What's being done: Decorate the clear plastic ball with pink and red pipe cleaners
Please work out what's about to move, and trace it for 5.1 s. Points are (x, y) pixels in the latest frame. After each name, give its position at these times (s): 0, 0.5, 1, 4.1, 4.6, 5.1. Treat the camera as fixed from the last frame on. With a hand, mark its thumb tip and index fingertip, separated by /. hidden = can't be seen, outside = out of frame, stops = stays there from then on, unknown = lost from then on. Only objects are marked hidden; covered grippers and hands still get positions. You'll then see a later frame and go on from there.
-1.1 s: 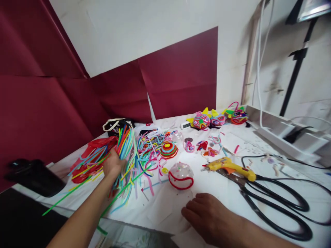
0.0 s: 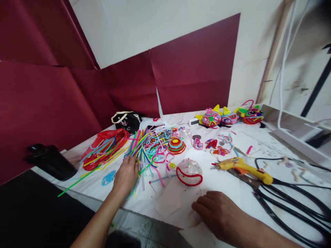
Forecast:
bundle of multicolored pipe cleaners: (136, 153) (129, 159) (129, 158) hidden (135, 154) (135, 154)
left hand: (136, 163)/(136, 160) (124, 160)/(121, 159) (119, 155)/(118, 156) unknown

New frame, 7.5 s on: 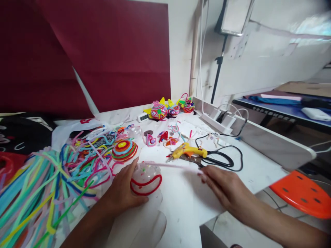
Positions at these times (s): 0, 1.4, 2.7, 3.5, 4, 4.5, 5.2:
clear plastic ball with red pipe cleaner trim: (146, 178) (146, 177) (130, 172) (120, 165) (108, 157) (108, 156) (111, 157)
light pink pipe cleaner: (173, 166) (190, 148) (164, 162) (154, 155) (140, 148) (143, 153) (144, 155)
left hand: (143, 195)/(139, 160) (146, 191)/(139, 156) (140, 190)/(104, 152) (121, 176)/(119, 155) (111, 167)/(105, 154) (112, 168)/(104, 155) (119, 166)/(110, 155)
right hand: (203, 176)/(203, 182) (197, 155)/(201, 153) (151, 161)/(158, 167) (144, 159)/(147, 162) (152, 160)/(153, 172) (168, 154)/(158, 152) (172, 152)/(162, 151)

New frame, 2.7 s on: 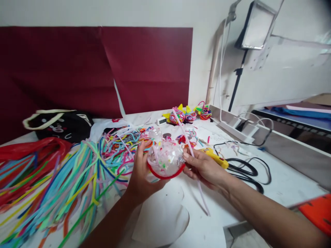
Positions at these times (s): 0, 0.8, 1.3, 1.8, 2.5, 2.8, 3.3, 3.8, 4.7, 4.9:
clear plastic ball with red pipe cleaner trim: (165, 159) (156, 153) (146, 146) (146, 146) (148, 147) (148, 147) (149, 148) stops
light pink pipe cleaner: (192, 156) (181, 150) (172, 141) (171, 147) (171, 150) (171, 151) (171, 152) (171, 153) stops
left hand: (168, 178)/(144, 141) (156, 162)/(151, 147) (146, 155)/(139, 145) (147, 156)/(139, 145) (152, 156)/(143, 147) (151, 154)/(143, 147) (150, 154)/(144, 149) stops
right hand: (182, 153)/(185, 160) (173, 152)/(173, 156) (183, 151)/(181, 164) (194, 150)/(184, 148) (196, 149)/(186, 149) (195, 150)/(186, 149) (195, 151)/(186, 150) (196, 153)/(186, 153) (196, 155)/(184, 155) (186, 157)/(177, 156)

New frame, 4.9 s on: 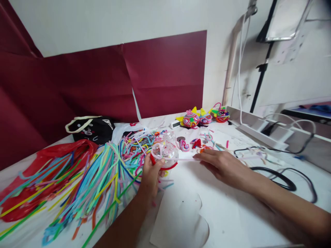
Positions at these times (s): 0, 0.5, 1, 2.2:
light pink pipe cleaner: (188, 160) (173, 160) (215, 168) (215, 168)
right hand: (204, 162)/(194, 161) (172, 162)/(168, 160) (173, 158)/(169, 159) (171, 159)/(167, 158)

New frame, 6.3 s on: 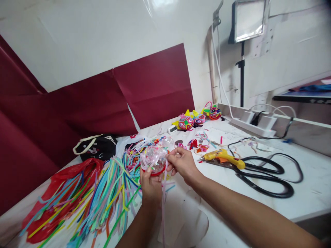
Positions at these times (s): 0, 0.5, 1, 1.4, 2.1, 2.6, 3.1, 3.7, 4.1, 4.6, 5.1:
light pink pipe cleaner: (164, 193) (168, 193) (170, 193) (176, 194) (181, 185) (184, 185) (176, 189) (168, 188) (165, 185) (159, 188) (159, 191)
left hand: (152, 167)/(153, 158) (150, 168)/(153, 159) (150, 168)/(153, 162) (152, 168)/(146, 159) (159, 166)/(149, 159) (161, 164)/(150, 158) (159, 164)/(148, 157) (155, 165)/(152, 155) (154, 164)/(157, 157) (153, 165)/(149, 155) (155, 166)/(146, 155)
right hand: (165, 157)/(169, 157) (165, 156)/(167, 155) (166, 155)/(166, 156) (165, 155)/(166, 155) (168, 153)/(169, 152) (170, 153)/(171, 153) (169, 155)/(170, 153) (167, 154)/(169, 151) (164, 160)/(168, 158) (164, 166)/(167, 164) (167, 158)/(171, 155)

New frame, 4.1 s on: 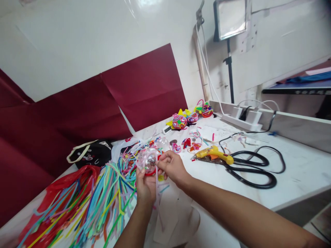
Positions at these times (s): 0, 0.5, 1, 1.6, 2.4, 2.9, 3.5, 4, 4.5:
light pink pipe cleaner: (157, 187) (152, 190) (152, 194) (170, 187) (140, 182) (139, 179) (141, 175) (140, 173) (141, 179)
left hand: (146, 168)/(149, 160) (145, 168)/(142, 159) (147, 169)/(139, 159) (145, 168)/(137, 158) (146, 168)/(137, 159) (151, 170)/(138, 159) (152, 170)/(140, 160) (152, 170)/(141, 159) (152, 171)/(140, 162)
right hand: (155, 163)/(160, 160) (156, 168)/(159, 167) (158, 161)/(162, 157) (161, 160)/(152, 159) (159, 161)/(158, 162) (161, 163)/(162, 161) (160, 166)/(166, 162) (160, 167)/(166, 163) (159, 170)/(165, 163)

